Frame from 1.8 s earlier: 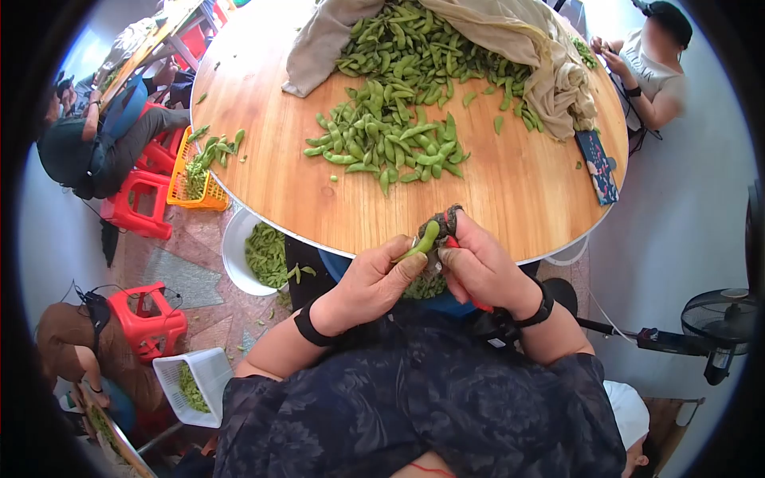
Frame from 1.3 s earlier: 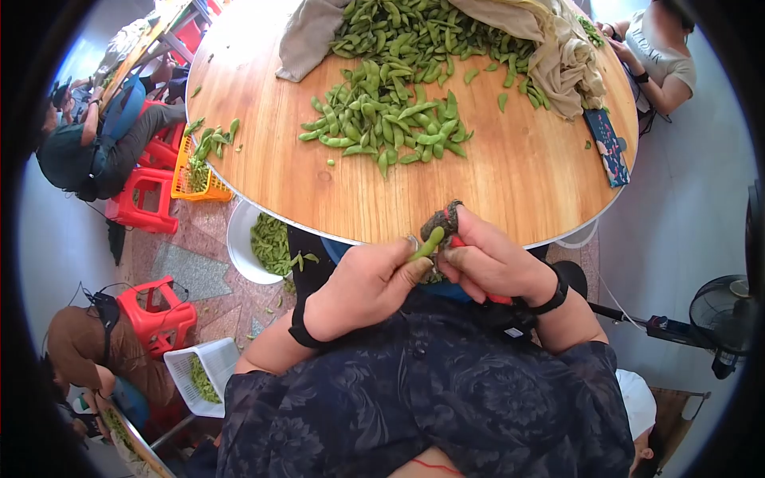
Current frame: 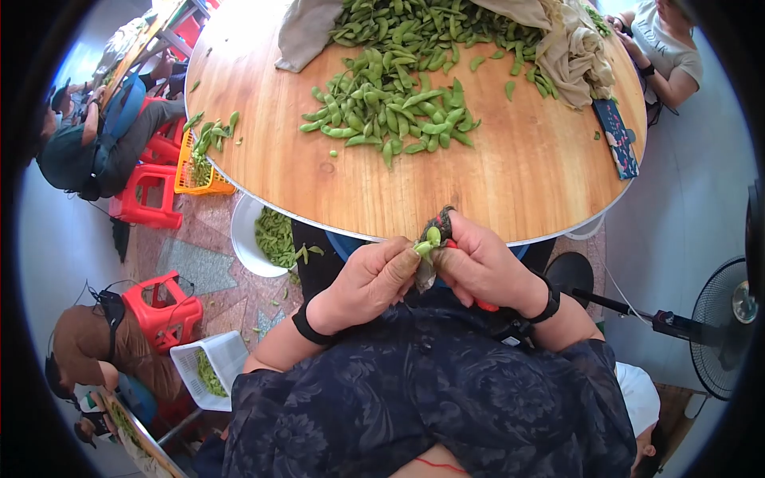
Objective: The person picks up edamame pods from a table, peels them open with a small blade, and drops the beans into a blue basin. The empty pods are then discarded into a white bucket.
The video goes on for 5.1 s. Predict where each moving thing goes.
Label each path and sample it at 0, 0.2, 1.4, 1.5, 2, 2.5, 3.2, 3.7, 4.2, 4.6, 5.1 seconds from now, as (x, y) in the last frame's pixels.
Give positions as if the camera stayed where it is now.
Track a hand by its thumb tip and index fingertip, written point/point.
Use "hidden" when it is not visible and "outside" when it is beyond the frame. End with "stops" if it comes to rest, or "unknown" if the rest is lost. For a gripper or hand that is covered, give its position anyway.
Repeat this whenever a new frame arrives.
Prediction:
small red-handled blade: (461, 268) (457, 262) (463, 273) (462, 273) (466, 278) (461, 271) (469, 275) (474, 279) (467, 265) (459, 253) (449, 236)
green edamame pod: (427, 243) (422, 257) (435, 292) (437, 295) (435, 298) (438, 299) (429, 295) (422, 293) (343, 268) hidden hidden
green edamame pod: (436, 128) (436, 128) (436, 128) (436, 128) (436, 128) (436, 128) (436, 128) (436, 128) (436, 128) (428, 126) (400, 193)
left hand: (413, 253)/(413, 275) (410, 256)/(409, 276) (420, 283)/(422, 297) (422, 288)/(427, 301) (424, 300)/(412, 302) (414, 299)/(413, 290) (414, 284)/(413, 294) (398, 289)/(388, 289) (326, 270)/(314, 278) (258, 253)/(248, 239) (400, 202)/(424, 184)
right hand: (435, 254)/(433, 245) (436, 260)/(444, 241) (448, 285)/(426, 269) (449, 288)/(426, 274) (450, 287)/(441, 268) (438, 288)/(431, 270) (439, 290)/(441, 276) (453, 285)/(457, 269) (440, 277)/(431, 257) (442, 132)/(437, 116) (437, 221)/(425, 194)

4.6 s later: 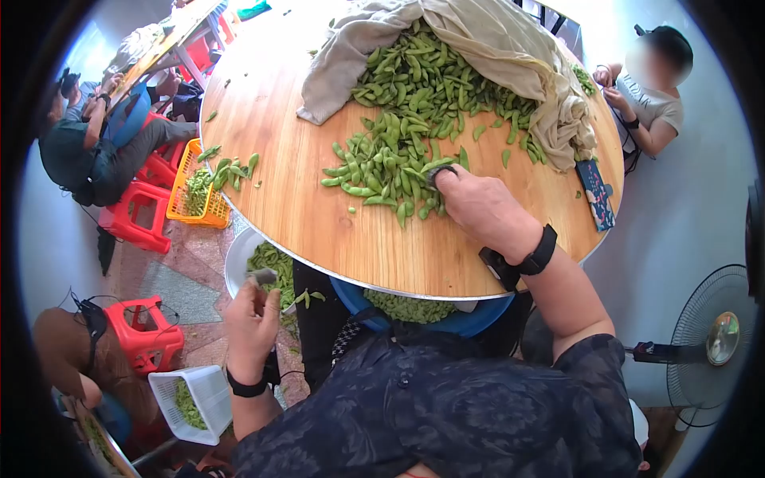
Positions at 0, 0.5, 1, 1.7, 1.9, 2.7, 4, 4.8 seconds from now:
small red-handled blade: (466, 303) (460, 289) (470, 294) (469, 313) (472, 317) (473, 323) (463, 307) (472, 327)
green edamame pod: (438, 191) (418, 253) (431, 275) (437, 300) (439, 297) (440, 313) (443, 304) (436, 297)
left hand: (273, 294)/(263, 281) (421, 261)/(439, 245) (424, 291)/(426, 304) (428, 303)/(425, 328) (425, 300)/(433, 329) (421, 308)/(431, 337) (441, 320)/(429, 315) (437, 319)/(420, 311)
right hand: (451, 198)/(448, 185) (450, 277)/(443, 255) (457, 277)/(446, 272) (451, 301)/(436, 298) (453, 300)/(437, 296) (454, 314)/(438, 309) (457, 313)/(452, 301) (447, 304)/(439, 307)

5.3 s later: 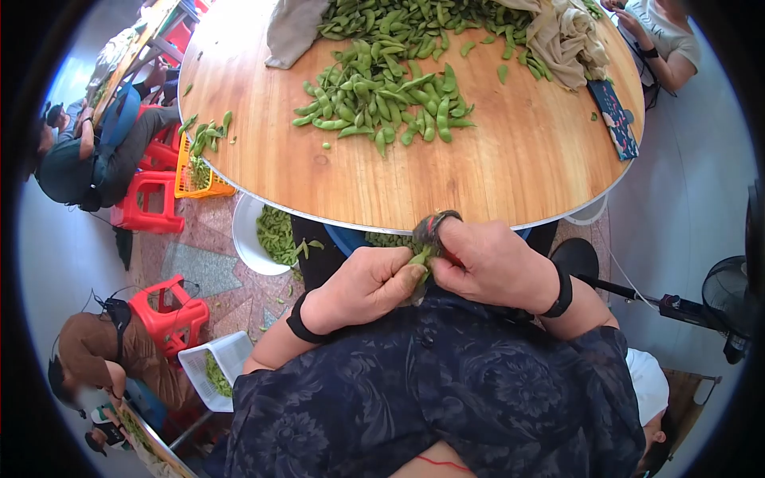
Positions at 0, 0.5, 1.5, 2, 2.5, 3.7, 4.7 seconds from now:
small red-handled blade: (452, 257) (460, 259) (493, 249) hidden hidden (456, 240) (474, 262)
green edamame pod: (420, 259) (424, 270) (455, 255) hidden hidden hidden hidden
long green edamame pod: (443, 119) (443, 119) (443, 119) (444, 118) hidden (415, 228) (428, 231)
left hand: (420, 265)/(410, 284) (419, 282)/(396, 289) (433, 249)/(455, 227) (227, 248)/(208, 224) (391, 213)/(420, 212) (416, 240)/(421, 254) (431, 250)/(411, 239)
right hand: (440, 261)/(443, 242) (447, 265)/(459, 252) (471, 258)/(479, 239) (449, 131)/(454, 107) (452, 239)/(432, 227) (445, 232)/(424, 227) (441, 228)/(437, 235)

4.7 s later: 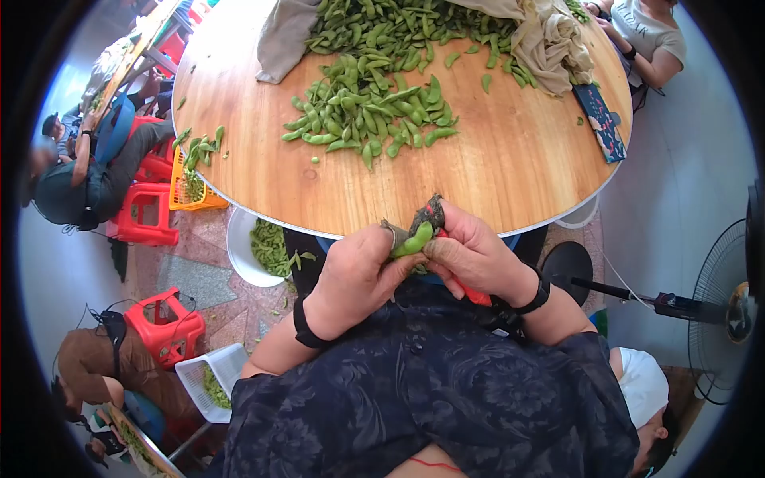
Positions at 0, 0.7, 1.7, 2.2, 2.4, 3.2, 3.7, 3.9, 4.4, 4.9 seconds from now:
small red-handled blade: (459, 270) hidden (472, 258) (463, 257) (462, 149) (458, 235) (455, 237) (447, 231) (434, 248) hidden
long green edamame pod: (414, 241) (412, 265) (435, 252) (418, 251) (318, 239) hidden hidden hidden hidden hidden
green edamame pod: (440, 134) (440, 134) (440, 134) (440, 134) (434, 136) (416, 218) (412, 222) (412, 223) (422, 238) (424, 265)
left hand: (418, 260)/(398, 249) (403, 254)/(412, 272) (422, 263)/(438, 262) (410, 263)/(426, 259) (316, 251)/(323, 233) (399, 240)/(423, 237) (405, 240)/(422, 233) (400, 243)/(409, 242) (402, 253)/(399, 252) (408, 259)/(418, 262)
right hand: (426, 238)/(422, 245) (426, 265)/(436, 260) (450, 257)/(466, 245) (442, 263)/(446, 240) (455, 147)/(456, 128) (418, 209)/(411, 174) (422, 222)/(419, 183) (436, 234)/(426, 204) (432, 251)/(431, 232) (433, 257)/(430, 251)

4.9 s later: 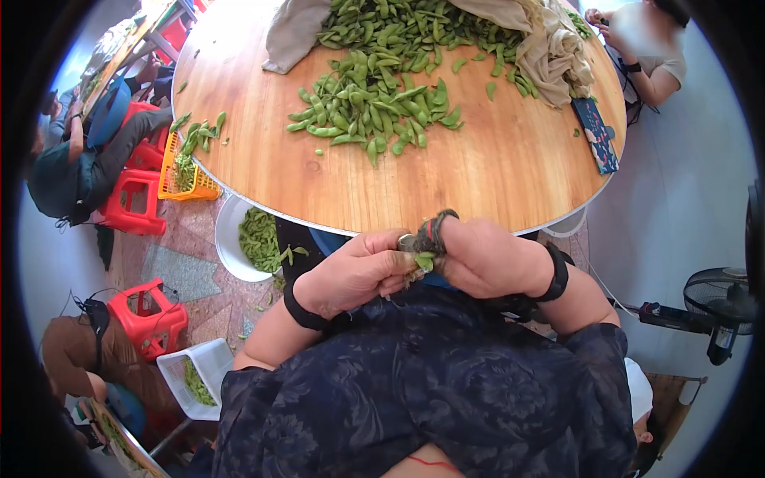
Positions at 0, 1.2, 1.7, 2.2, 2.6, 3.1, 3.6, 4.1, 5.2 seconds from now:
small red-handled blade: hidden hidden hidden (451, 213) (455, 230) (461, 252) hidden hidden (464, 216)
green edamame pod: (452, 117) (452, 131) (430, 175) (427, 213) (428, 238) (447, 269) hidden hidden hidden
small edamame pod piece: hidden hidden hidden (459, 158) (459, 158) (459, 158) (389, 181) (285, 223) hidden
left hand: (412, 254)/(422, 258) (324, 247)/(330, 234) (428, 186)/(440, 194) (422, 230)/(419, 238) (413, 241)/(407, 237) (416, 274)/(406, 270) (255, 253)/(250, 242) (340, 284)/(342, 244) (422, 216)/(429, 229)
right hand: (436, 253)/(434, 248) (457, 143)/(463, 113) (443, 197)/(440, 166) (447, 218)/(438, 201) (440, 247)/(444, 226) (449, 273)/(443, 261) (457, 195)/(463, 181) (342, 188)/(333, 173) (449, 211)/(437, 195)

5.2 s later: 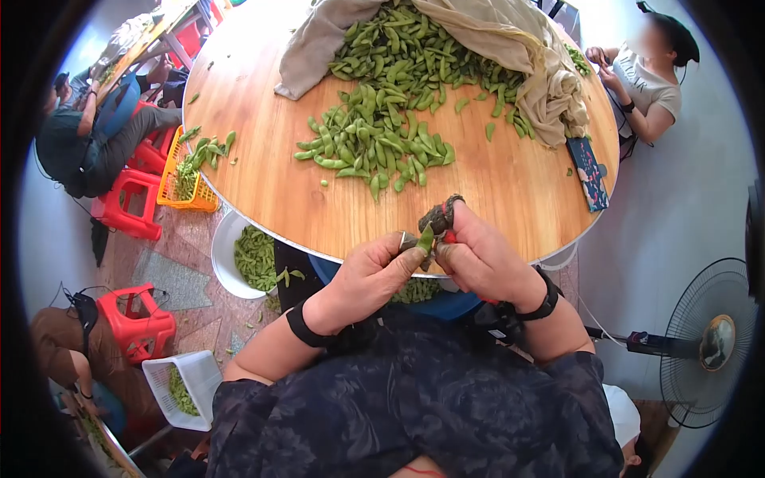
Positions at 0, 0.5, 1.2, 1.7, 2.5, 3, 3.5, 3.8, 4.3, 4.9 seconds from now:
small red-handled blade: (458, 253) (455, 271) (450, 296) hidden hidden hidden (478, 290) (439, 274) hidden hidden
green edamame pod: (426, 240) (425, 254) (420, 259) (411, 270) (415, 283) (431, 278) (451, 247) (401, 246) (310, 239) (221, 248)
left hand: (419, 252)/(425, 264) (416, 268)/(407, 268) (410, 275)/(394, 266) (407, 261)/(412, 283) (411, 274)/(434, 274) (409, 283)/(431, 276) (361, 249)/(379, 220) (325, 260)/(333, 216) (309, 246)/(306, 229) (227, 255)/(226, 240)
right hand: (444, 248)/(435, 233) (440, 259)/(442, 244) (431, 261)/(422, 264) (424, 268)/(429, 264) (423, 294)/(436, 287) (447, 271)/(448, 259) (467, 239)/(461, 237) (417, 236)/(420, 237) (408, 264)/(420, 253) (381, 189)/(387, 174)

